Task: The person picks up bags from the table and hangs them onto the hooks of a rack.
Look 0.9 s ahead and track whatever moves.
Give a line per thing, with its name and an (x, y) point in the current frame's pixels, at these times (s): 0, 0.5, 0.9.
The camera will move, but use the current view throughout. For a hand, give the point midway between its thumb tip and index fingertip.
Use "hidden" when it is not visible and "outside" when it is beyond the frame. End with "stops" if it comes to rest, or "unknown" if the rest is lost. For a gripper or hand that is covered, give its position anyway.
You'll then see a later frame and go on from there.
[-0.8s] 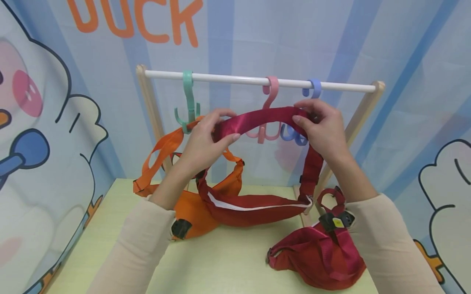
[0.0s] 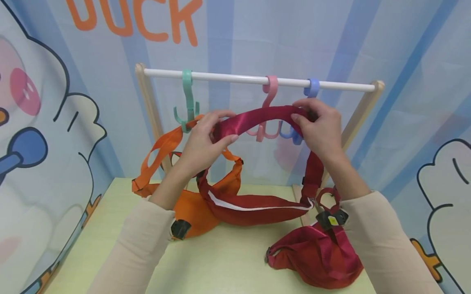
dark red waist bag with white zipper: (254, 209) (250, 213) (248, 216)

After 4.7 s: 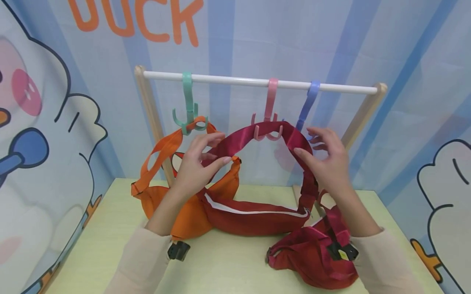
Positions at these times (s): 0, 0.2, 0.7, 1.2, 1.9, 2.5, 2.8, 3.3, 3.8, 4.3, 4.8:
left hand: (228, 148) (228, 150) (237, 161) (249, 179) (263, 201) (273, 215) (277, 219) (282, 225) (285, 230) stops
right hand: (295, 140) (300, 145) (308, 153) (320, 167) (331, 189) (339, 214) (338, 221) (337, 229) (339, 236) (341, 235) (334, 227)

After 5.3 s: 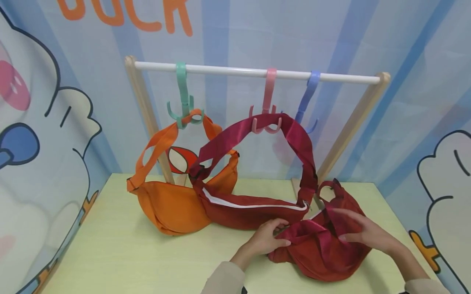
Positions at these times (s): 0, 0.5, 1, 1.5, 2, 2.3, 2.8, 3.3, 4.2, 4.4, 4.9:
red waist bag with satin strap: (325, 246) (325, 246) (326, 247) (326, 249) (326, 249) (327, 249) (326, 250) (324, 257) stops
left hand: (285, 226) (286, 226) (288, 227) (286, 231) (284, 235) (283, 234) (276, 229) (266, 227) (272, 228) stops
right hand: (326, 216) (311, 221) (309, 225) (309, 229) (310, 230) (312, 231) (315, 234) (320, 238) (326, 231) (332, 225) (328, 211)

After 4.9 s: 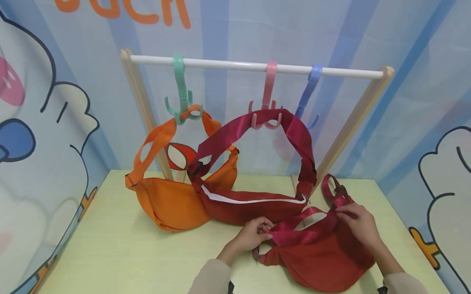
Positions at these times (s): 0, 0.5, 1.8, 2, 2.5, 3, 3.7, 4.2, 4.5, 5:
red waist bag with satin strap: (321, 256) (321, 256) (321, 257) (321, 257) (321, 257) (324, 259) (327, 260) (331, 262) (331, 262) (325, 261)
left hand: (269, 225) (268, 225) (265, 225) (264, 225) (265, 224) (277, 225) (284, 225) (287, 232) (284, 228) (282, 218)
right hand: (328, 208) (320, 217) (317, 228) (318, 229) (320, 231) (326, 226) (329, 221) (329, 213) (329, 212) (333, 209)

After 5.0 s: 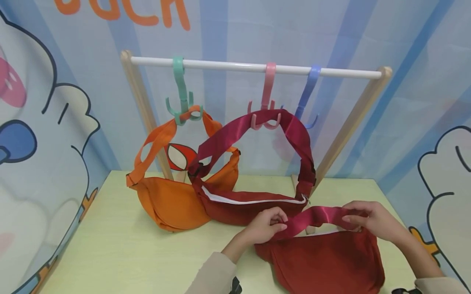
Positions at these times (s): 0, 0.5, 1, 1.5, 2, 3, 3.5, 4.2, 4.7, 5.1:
red waist bag with satin strap: (325, 261) (324, 261) (321, 263) (319, 261) (317, 260) (306, 259) stops
left hand: (282, 218) (284, 213) (287, 206) (290, 206) (289, 203) (281, 190) stops
right hand: (333, 209) (334, 207) (336, 204) (339, 202) (341, 200) (354, 203) (337, 203) (320, 202) (311, 208) (322, 208)

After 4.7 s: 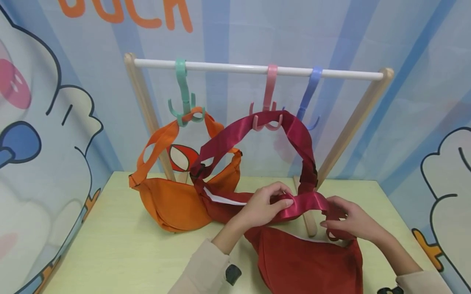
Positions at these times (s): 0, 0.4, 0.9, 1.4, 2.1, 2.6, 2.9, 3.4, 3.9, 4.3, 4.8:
red waist bag with satin strap: (309, 262) (308, 262) (310, 260) (311, 255) (311, 251) (313, 253) (313, 252) (315, 252) (317, 253) (317, 250) (311, 232)
left hand: (288, 196) (285, 194) (283, 193) (283, 188) (285, 182) (289, 180) (289, 178) (291, 174) (290, 174) (291, 172) (293, 160)
right hand: (313, 209) (324, 210) (339, 207) (345, 196) (349, 185) (348, 181) (346, 178) (350, 174) (352, 174) (353, 174) (356, 153)

